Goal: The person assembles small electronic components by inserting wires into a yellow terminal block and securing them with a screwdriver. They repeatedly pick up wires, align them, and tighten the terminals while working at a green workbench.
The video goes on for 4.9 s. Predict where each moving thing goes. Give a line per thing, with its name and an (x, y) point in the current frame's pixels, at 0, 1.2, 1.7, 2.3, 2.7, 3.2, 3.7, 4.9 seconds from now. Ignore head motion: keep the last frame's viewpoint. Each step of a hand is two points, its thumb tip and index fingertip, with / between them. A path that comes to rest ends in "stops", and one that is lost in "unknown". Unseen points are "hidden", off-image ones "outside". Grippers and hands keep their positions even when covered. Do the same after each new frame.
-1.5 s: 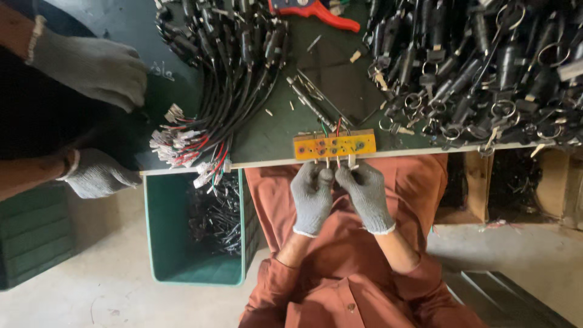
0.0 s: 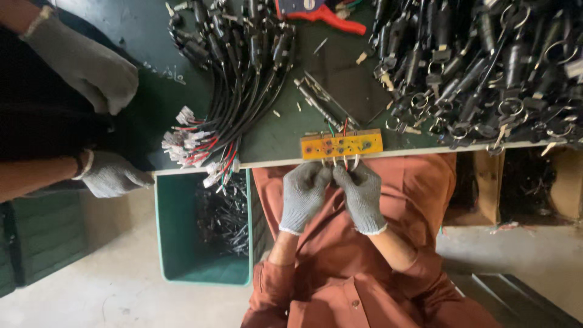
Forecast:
black key switch with wire lead: (333, 182) (348, 227) (334, 206) (347, 209) (346, 203) (346, 207) (260, 182) hidden
left hand: (328, 172)/(328, 174) (341, 186)/(330, 181) (349, 211)/(341, 212) (350, 209)/(349, 206) (348, 202)/(350, 200) (354, 206)/(347, 200) (288, 177)/(277, 147) (333, 179)/(337, 178)
right hand: (337, 168)/(336, 164) (370, 236)/(354, 225) (394, 214)/(394, 204) (374, 211)/(374, 206) (370, 198)/(368, 196) (355, 208)/(359, 209) (419, 199)/(405, 176) (358, 191)/(357, 177)

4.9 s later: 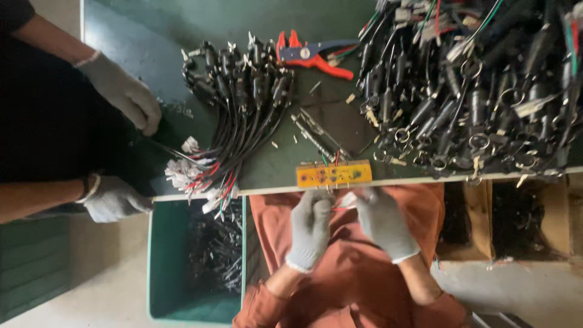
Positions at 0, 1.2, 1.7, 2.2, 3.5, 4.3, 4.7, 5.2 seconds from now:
black key switch with wire lead: (341, 208) (342, 211) (345, 208) (347, 210) (340, 208) (333, 207) (329, 206) (326, 205)
left hand: (324, 200)/(328, 201) (341, 198)/(333, 207) (340, 201)/(341, 204) (340, 197)/(341, 204) (335, 209)/(334, 208) (329, 195)/(328, 206) (322, 202)/(321, 203) (319, 200)/(316, 209)
right hand: (349, 216)/(348, 202) (351, 202)/(350, 199) (352, 193)/(349, 192) (348, 226)/(355, 217) (348, 210)/(347, 205) (337, 200)/(338, 201) (333, 200)/(335, 205) (331, 198)/(334, 206)

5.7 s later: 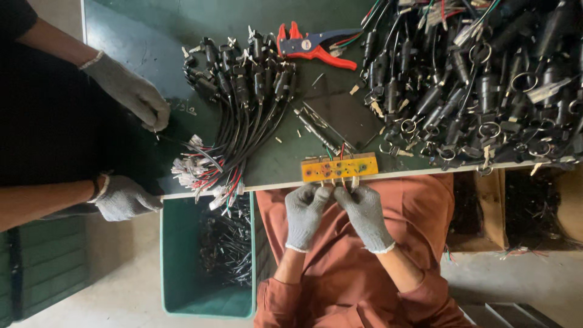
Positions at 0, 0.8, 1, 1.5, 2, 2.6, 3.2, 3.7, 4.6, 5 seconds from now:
black key switch with wire lead: (333, 195) (369, 185) (387, 179) (361, 186) (402, 184) (353, 234) (351, 229) (341, 223) (356, 230) (370, 247)
left hand: (326, 188)/(322, 201) (333, 186)/(330, 196) (333, 185)/(329, 195) (333, 182)/(328, 196) (334, 183)/(332, 192) (367, 246)/(362, 217) (349, 235)/(352, 226) (354, 228)/(351, 218) (353, 230)/(348, 226) (370, 252)/(370, 216)
right hand: (337, 189)/(339, 196) (367, 185)/(367, 172) (416, 184)/(409, 166) (351, 177)/(348, 163) (417, 189)/(421, 176) (358, 242)/(358, 236) (356, 257)/(354, 245) (385, 246)/(372, 233) (366, 240)/(366, 230) (382, 223)/(381, 208)

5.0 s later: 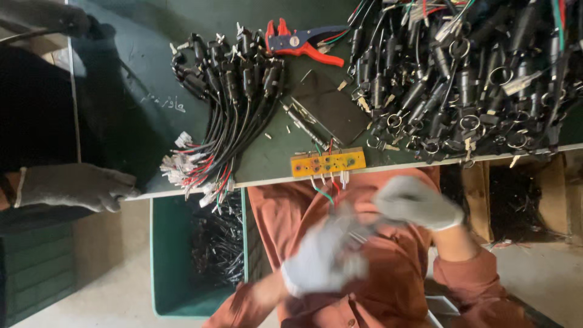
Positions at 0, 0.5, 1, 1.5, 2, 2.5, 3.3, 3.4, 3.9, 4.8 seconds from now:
black key switch with wire lead: (351, 235) (240, 111) hidden hidden hidden hidden hidden hidden hidden hidden
black key switch with wire lead: hidden (391, 83) (343, 203) (335, 195) (339, 189) (339, 188) (331, 192) stops
left hand: (351, 240)/(351, 206) (252, 152)/(244, 122) (317, 188)/(307, 159) (334, 196)/(337, 186) (334, 181)/(332, 185) (332, 178)/(330, 184) (323, 179)/(323, 188) (323, 179)/(323, 187) (315, 182)/(311, 186) (317, 177)/(315, 185)
right hand: (365, 214)/(364, 200) (372, 108)/(375, 84) (342, 206)/(339, 203) (350, 196)/(346, 185) (345, 184)/(344, 194) (342, 176)/(340, 178) (335, 183)/(332, 189) (335, 182)/(333, 189) (333, 180)/(332, 183) (333, 177)/(332, 181)

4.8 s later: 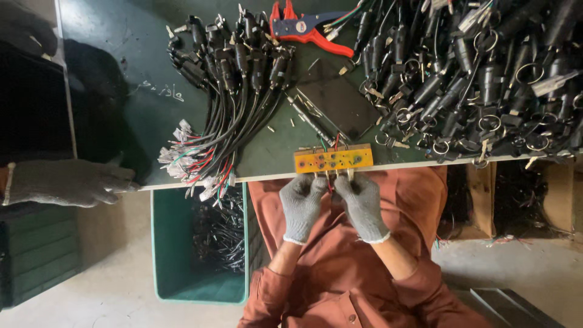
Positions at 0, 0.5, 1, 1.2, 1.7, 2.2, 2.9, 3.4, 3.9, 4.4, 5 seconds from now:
black key switch with wire lead: (333, 194) (357, 184) (342, 257) (349, 245) (333, 231) (335, 221) (345, 232) (297, 253) (247, 126) hidden hidden
black key switch with wire lead: hidden hidden hidden hidden hidden hidden hidden hidden (374, 47) (343, 209) (343, 201)
left hand: (323, 179)/(320, 188) (334, 183)/(325, 189) (332, 195)/(322, 192) (343, 221)/(340, 203) (340, 232)/(335, 230) (342, 224)/(349, 213) (346, 229)/(344, 222) (314, 224)/(311, 187) (277, 160)/(268, 139) (328, 205)/(331, 196) (339, 204)/(339, 188)
right hand: (340, 179)/(338, 182) (362, 185)/(362, 174) (365, 243)/(351, 234) (364, 256)/(352, 251) (378, 246)/(382, 242) (370, 216)/(364, 212) (354, 233)/(360, 231) (404, 230)/(391, 219) (358, 70)/(373, 38) (328, 206)/(326, 196) (353, 198)/(353, 191)

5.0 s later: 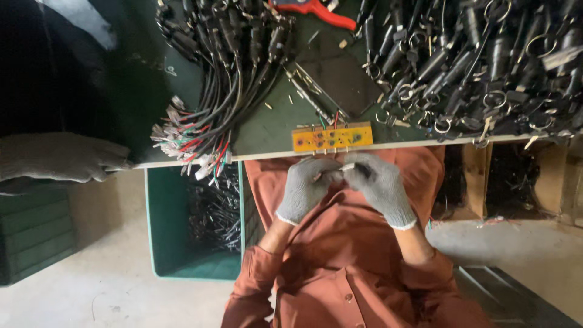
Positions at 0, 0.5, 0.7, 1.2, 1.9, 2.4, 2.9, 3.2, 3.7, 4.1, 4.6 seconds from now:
black key switch with wire lead: (341, 173) (347, 166) (344, 169) (345, 163) (335, 164) (341, 163) (327, 164) (324, 165) (323, 164) (323, 166) (327, 169)
left hand: (338, 175)/(337, 159) (336, 164)/(335, 163) (337, 159)/(334, 161) (339, 148)/(336, 152) (329, 149)/(324, 160) (330, 149)/(328, 152) (321, 159)/(321, 159) (317, 156)/(315, 161) (318, 150)/(315, 155) (318, 150)/(315, 156) (317, 152)/(316, 161)
right hand: (351, 171)/(352, 163) (361, 166)/(360, 159) (351, 159)/(348, 166) (349, 152)/(350, 156) (340, 159)/(343, 164) (349, 151)/(342, 149) (332, 159)/(333, 159) (328, 157)/(331, 165) (330, 152)/(328, 157) stops

